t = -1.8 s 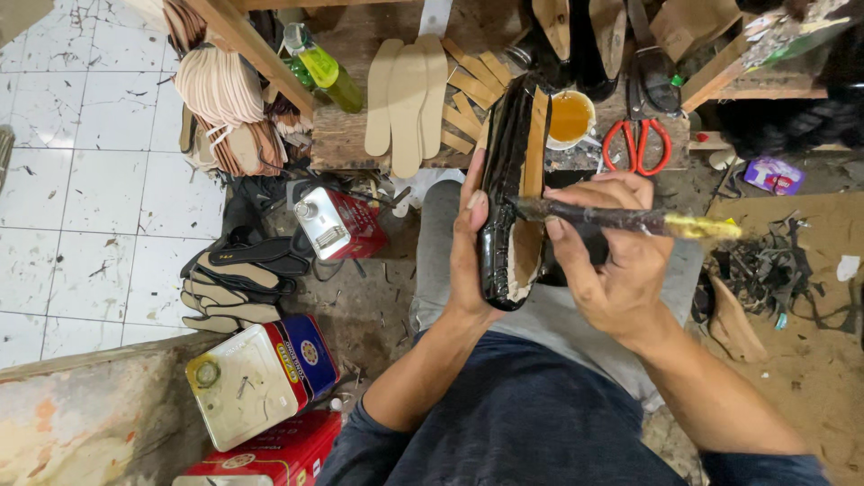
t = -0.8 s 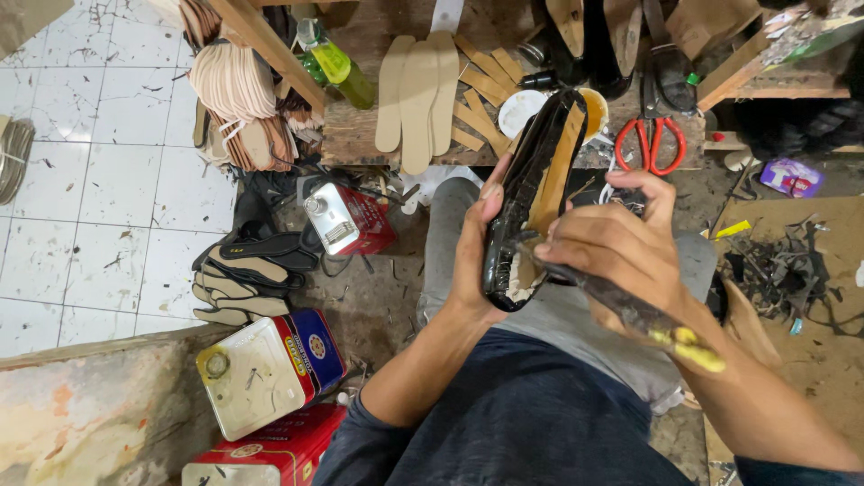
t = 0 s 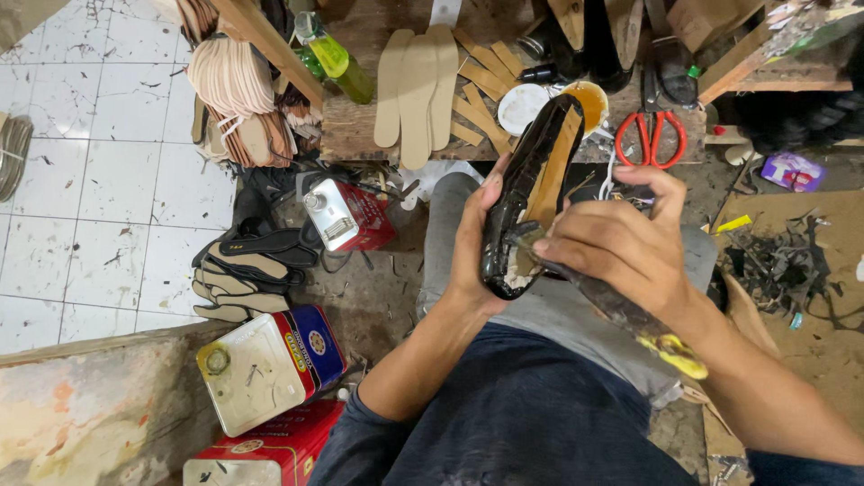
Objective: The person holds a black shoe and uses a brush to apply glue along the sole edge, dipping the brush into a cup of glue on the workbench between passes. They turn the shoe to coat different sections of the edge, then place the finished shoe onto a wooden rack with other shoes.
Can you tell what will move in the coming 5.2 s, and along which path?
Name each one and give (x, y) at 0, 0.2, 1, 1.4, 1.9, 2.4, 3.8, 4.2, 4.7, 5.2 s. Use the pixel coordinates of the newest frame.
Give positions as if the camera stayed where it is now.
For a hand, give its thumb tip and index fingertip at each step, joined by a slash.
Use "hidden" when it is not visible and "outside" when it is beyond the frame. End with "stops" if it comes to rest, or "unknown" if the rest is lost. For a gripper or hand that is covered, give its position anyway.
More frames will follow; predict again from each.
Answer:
black glossy shoe with tan underside: (533, 196) (531, 197) (531, 202) (535, 206) (536, 205) (534, 206) (556, 214) (624, 235) (510, 199) (507, 235)
glue brush with yellow-tipped handle: (607, 300) (601, 339) (598, 344) (602, 342) (594, 341) (604, 341) (807, 136) (726, 129) (653, 168) (677, 109)
left hand: (492, 178)/(528, 148) (491, 180)/(527, 152) (491, 178)/(533, 166) (496, 178)/(537, 171) (491, 180)/(542, 181) (489, 182)/(541, 178) (495, 177)/(554, 160) (493, 325)/(564, 181) (467, 231)/(474, 165) (456, 255)/(471, 187)
right hand: (556, 259)/(539, 243) (560, 292)/(535, 275) (554, 290)/(532, 276) (554, 284)/(535, 271) (554, 291)/(536, 276) (561, 292)/(541, 275) (792, 190)/(767, 175) (745, 151)/(723, 148) (641, 160)/(633, 171) (636, 120)/(636, 120)

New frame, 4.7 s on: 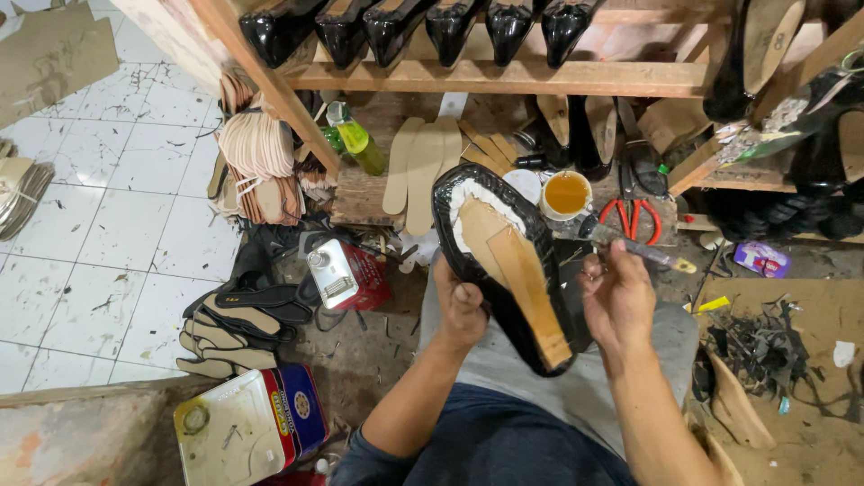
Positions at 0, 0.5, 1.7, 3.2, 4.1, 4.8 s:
black glossy shoe with tan underside: (506, 267) (502, 300) (517, 307) (519, 310) (527, 319) (526, 318)
glue brush with yellow-tipped handle: (635, 247) (652, 198) (699, 282) (631, 349) stops
left hand: (466, 294)/(474, 235) (454, 316)/(470, 254) (477, 315)/(474, 254) (502, 328)/(491, 257) (487, 316)/(492, 248) (494, 304)/(497, 243)
right hand: (623, 240)/(616, 249) (617, 205)/(617, 204) (615, 271)/(623, 249) (556, 294)/(567, 274) (572, 279)/(569, 271) (570, 291)/(561, 271)

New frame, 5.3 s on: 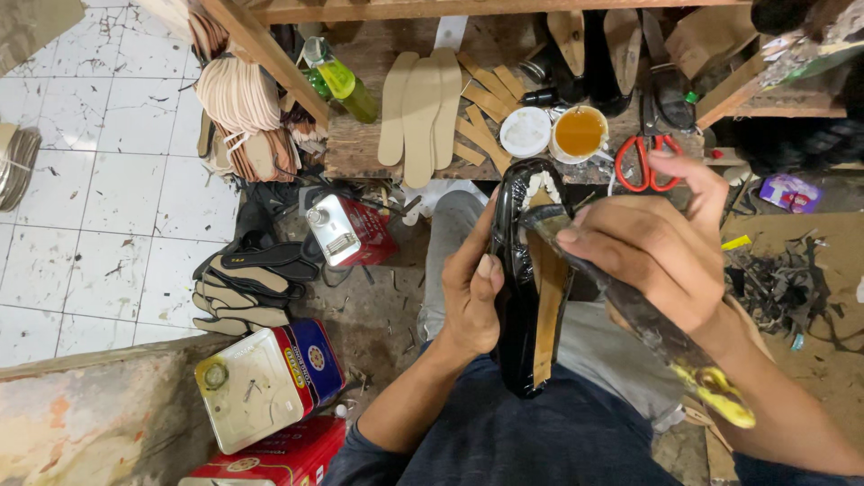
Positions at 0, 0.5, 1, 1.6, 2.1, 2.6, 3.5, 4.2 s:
glue brush with yellow-tipped handle: (637, 312) (611, 335) (594, 330) (685, 206) (673, 190) (676, 176) (674, 296) (719, 353)
left hand: (489, 261)/(499, 193) (478, 255)/(497, 186) (480, 234)/(499, 183) (492, 250)/(506, 188) (502, 255)/(510, 192) (504, 249)/(509, 189) (480, 268)/(499, 201) (471, 298)/(500, 228)
right hand: (578, 256)/(567, 236) (567, 276)/(553, 258) (561, 277)/(547, 260) (579, 249)/(582, 230) (582, 241)/(583, 219) (590, 227)/(595, 210) (578, 244)/(580, 227) (621, 288)/(637, 266)

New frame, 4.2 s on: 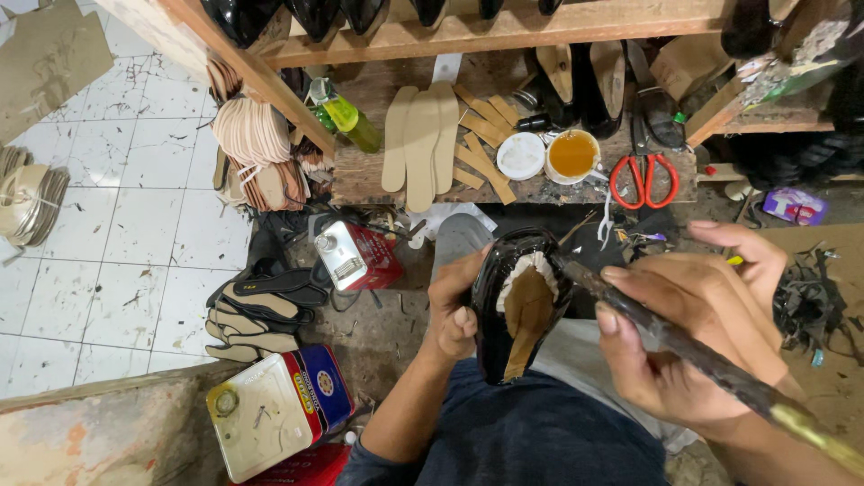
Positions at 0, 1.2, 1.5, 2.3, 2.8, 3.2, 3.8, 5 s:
black glossy shoe with tan underside: (520, 305) (454, 308) (448, 307) (472, 292) (510, 277) (512, 280) (514, 284) (499, 263)
glue brush with yellow-tipped handle: (709, 362) (588, 142) (582, 142) (602, 138) (633, 273) (668, 264) (650, 277) (623, 348)
left hand: (470, 317)/(498, 247) (406, 297)/(462, 277) (402, 298)/(447, 279) (433, 290)/(458, 253) (476, 280)/(480, 228) (484, 294)/(480, 232) (482, 293)/(485, 232) (464, 268)/(460, 216)
right hand: (612, 301)/(624, 279) (583, 162)/(595, 147) (580, 162)/(591, 149) (594, 170)/(608, 157) (551, 254)/(556, 231) (566, 260)/(569, 232) (560, 261)/(561, 241) (572, 319)/(549, 294)

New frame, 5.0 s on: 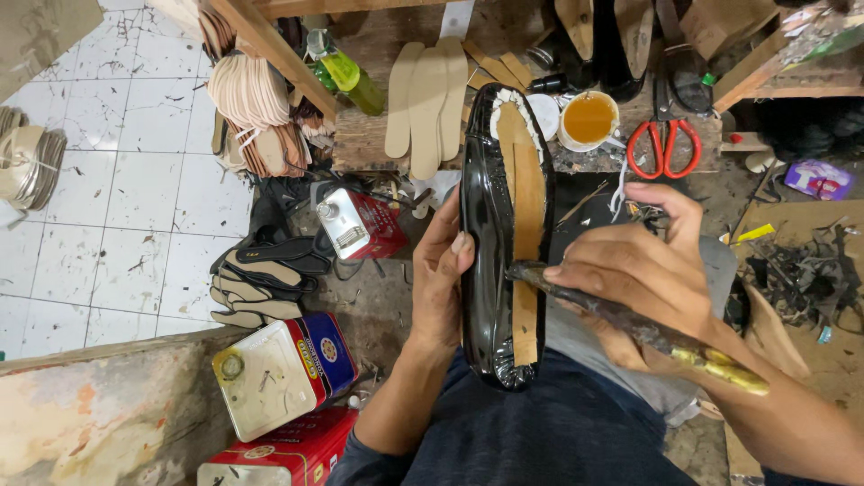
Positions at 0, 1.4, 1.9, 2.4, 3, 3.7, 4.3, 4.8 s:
black glossy shoe with tan underside: (506, 235) (501, 218) (498, 237) (451, 278) (434, 272) (537, 209) (557, 192) (556, 193)
glue brush with yellow-tipped handle: (635, 325) (625, 381) (548, 358) (618, 108) (622, 109) (721, 282) (748, 301) (747, 262)
left hand: (470, 240)/(467, 184) (461, 227)/(462, 175) (453, 232)/(482, 207) (407, 282)/(430, 263) (422, 306)/(409, 262) (526, 260)/(501, 223) (533, 247)/(526, 223) (535, 253)/(523, 225)
right hand: (582, 295)/(559, 268) (550, 358)/(532, 337) (526, 322)/(512, 306) (606, 126)/(621, 119) (619, 135)/(636, 131) (619, 265)/(630, 245) (621, 289)/(633, 261) (628, 262)/(637, 237)

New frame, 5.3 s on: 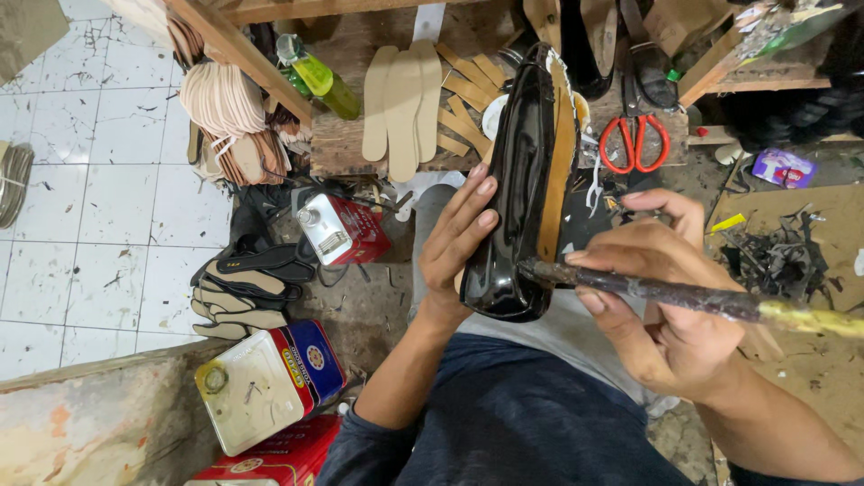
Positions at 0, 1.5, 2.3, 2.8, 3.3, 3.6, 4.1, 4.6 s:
black glossy shoe with tan underside: (522, 185) (557, 257) (536, 268) (524, 280) stops
glue brush with yellow-tipped handle: (691, 297) (676, 371) (643, 344) (611, 308) (615, 310) (600, 318) (584, 329) (589, 322)
left hand: (510, 240)/(497, 211) (526, 270)/(535, 216) (504, 284)/(512, 243) (457, 241)/(482, 187) (463, 235)/(491, 188) (456, 234)/(485, 186) (452, 217)/(492, 188) (452, 219)/(496, 193)
right hand: (578, 293)/(587, 263) (589, 314)/(580, 289) (570, 289)/(565, 262) (557, 239)/(562, 226) (561, 264)/(558, 230) (553, 256)/(542, 237) (551, 268)/(535, 246) (549, 262)/(534, 245)

